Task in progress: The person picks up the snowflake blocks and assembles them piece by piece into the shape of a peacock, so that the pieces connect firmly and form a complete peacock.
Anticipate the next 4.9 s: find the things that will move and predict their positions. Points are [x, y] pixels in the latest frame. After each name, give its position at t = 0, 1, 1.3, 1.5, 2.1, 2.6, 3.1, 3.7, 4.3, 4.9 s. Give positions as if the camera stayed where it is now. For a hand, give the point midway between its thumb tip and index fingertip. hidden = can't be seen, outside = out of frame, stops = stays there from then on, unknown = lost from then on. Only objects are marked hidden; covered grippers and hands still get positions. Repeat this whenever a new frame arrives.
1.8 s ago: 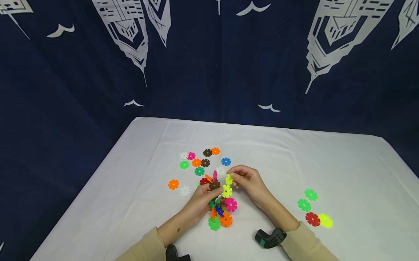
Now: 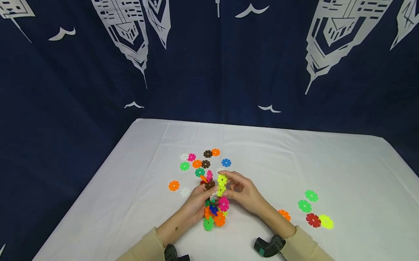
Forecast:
blue snowflake block: [226, 163] [226, 163] [226, 163] [226, 163] [226, 163] [226, 161] [231, 181] [229, 183] [226, 185] [229, 181]
right hand: [225, 184] [227, 180] [228, 182] [228, 185] [234, 170] [229, 162] [237, 178] [236, 182] [234, 187] [236, 179]

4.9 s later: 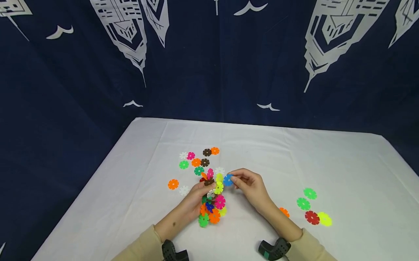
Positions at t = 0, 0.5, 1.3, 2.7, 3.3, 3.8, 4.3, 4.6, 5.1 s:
multicolored snowflake block assembly: [211, 199] [212, 201] [212, 201] [202, 182] [211, 190] [214, 194] stops
yellow snowflake block: [219, 178] [220, 179] [221, 180] [199, 162] [211, 170] [215, 173] stops
blue snowflake block: [228, 180] [225, 184] [224, 185] [204, 160] [217, 169] [222, 173] stops
white snowflake block: [219, 170] [219, 170] [219, 170] [222, 171] [230, 174] [229, 176] [229, 177] stops
left hand: [223, 183] [224, 185] [224, 185] [209, 171] [218, 179] [221, 183] [222, 182] [221, 180] [219, 178]
right hand: [235, 177] [232, 183] [232, 185] [225, 172] [238, 175] [237, 176] [236, 178] [236, 179] [234, 182]

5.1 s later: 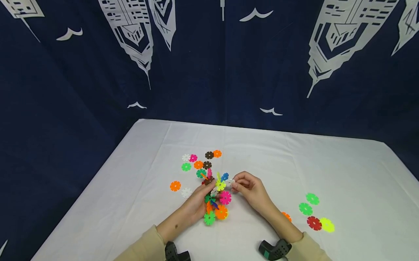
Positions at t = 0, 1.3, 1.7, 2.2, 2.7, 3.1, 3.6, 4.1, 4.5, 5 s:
multicolored snowflake block assembly: [214, 198] [212, 202] [214, 203] [213, 204] [212, 205] [211, 205] [210, 205] [216, 201] [224, 198] [216, 184]
yellow snowflake block: [219, 178] [216, 183] [218, 180] [217, 182] [218, 184] [217, 185] [218, 186] [221, 180] [227, 175] [219, 172]
blue snowflake block: [225, 177] [222, 182] [225, 183] [224, 183] [224, 185] [224, 187] [225, 188] [228, 182] [234, 177] [216, 162]
white snowflake block: [230, 183] [226, 187] [230, 186] [230, 189] [229, 192] [228, 194] [228, 195] [231, 188] [238, 183] [222, 164]
left hand: [221, 181] [223, 187] [224, 190] [222, 189] [221, 191] [222, 192] [220, 194] [224, 190] [226, 194] [221, 184]
right hand: [237, 185] [233, 191] [237, 188] [238, 190] [234, 196] [233, 198] [232, 199] [236, 192] [244, 187] [241, 172]

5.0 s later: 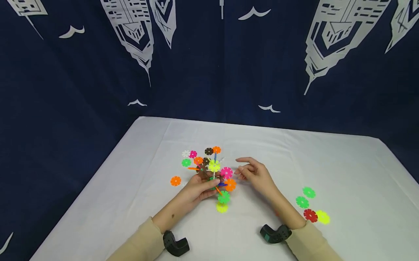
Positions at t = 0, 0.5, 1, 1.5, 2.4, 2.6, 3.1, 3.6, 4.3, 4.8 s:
multicolored snowflake block assembly: [215, 179] [205, 174] [212, 181] [216, 187] [222, 185] [223, 188] [223, 198] [224, 200] [223, 203] [221, 203]
yellow snowflake block: [219, 168] [212, 165] [204, 162] [211, 168] [217, 169] [213, 171] hidden hidden hidden hidden
blue snowflake block: [215, 157] [196, 154] [209, 160] [218, 165] [222, 164] [219, 168] hidden hidden hidden hidden
white snowflake block: [221, 159] [202, 155] [215, 162] [224, 169] [228, 168] [225, 169] [214, 181] [213, 184] stops
yellow snowflake block: [222, 207] [222, 207] [235, 173] [232, 176] [234, 173] [232, 174] [228, 177] [230, 175] [224, 180] [222, 182]
left hand: [221, 179] [212, 170] [221, 177] [228, 182] [225, 179] [215, 169] [227, 187] stops
right hand: [239, 167] [225, 206] [242, 172] [238, 173] [238, 178] [237, 179] [233, 180] [236, 174] [227, 176] [226, 184]

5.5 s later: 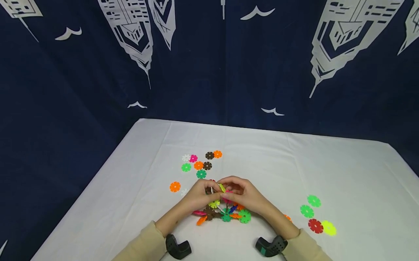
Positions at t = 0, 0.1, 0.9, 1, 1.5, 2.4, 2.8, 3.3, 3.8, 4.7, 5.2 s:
brown snowflake block: [209, 155] [209, 155] [209, 155] [209, 155] [209, 155] [209, 155] [209, 155] [209, 156] [226, 157] [229, 187] [228, 189]
orange snowflake block: [218, 154] [218, 154] [218, 154] [218, 154] [218, 154] [218, 154] [218, 154] [217, 152] [218, 168] stops
right hand: [225, 189] [224, 188] [231, 180] [229, 182] [227, 184] [226, 186] [229, 164] [215, 154] [229, 158] [233, 184] [233, 185]

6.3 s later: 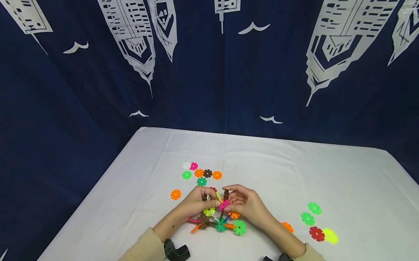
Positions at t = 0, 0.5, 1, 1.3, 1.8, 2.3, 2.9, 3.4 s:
light green snowflake block: [314, 208] [314, 208] [314, 208] [314, 208] [314, 208] [314, 208] [317, 208] [270, 192]
right hand: [229, 199] [229, 199] [228, 196] [227, 199] [228, 200] [257, 189] [317, 210] [276, 189]

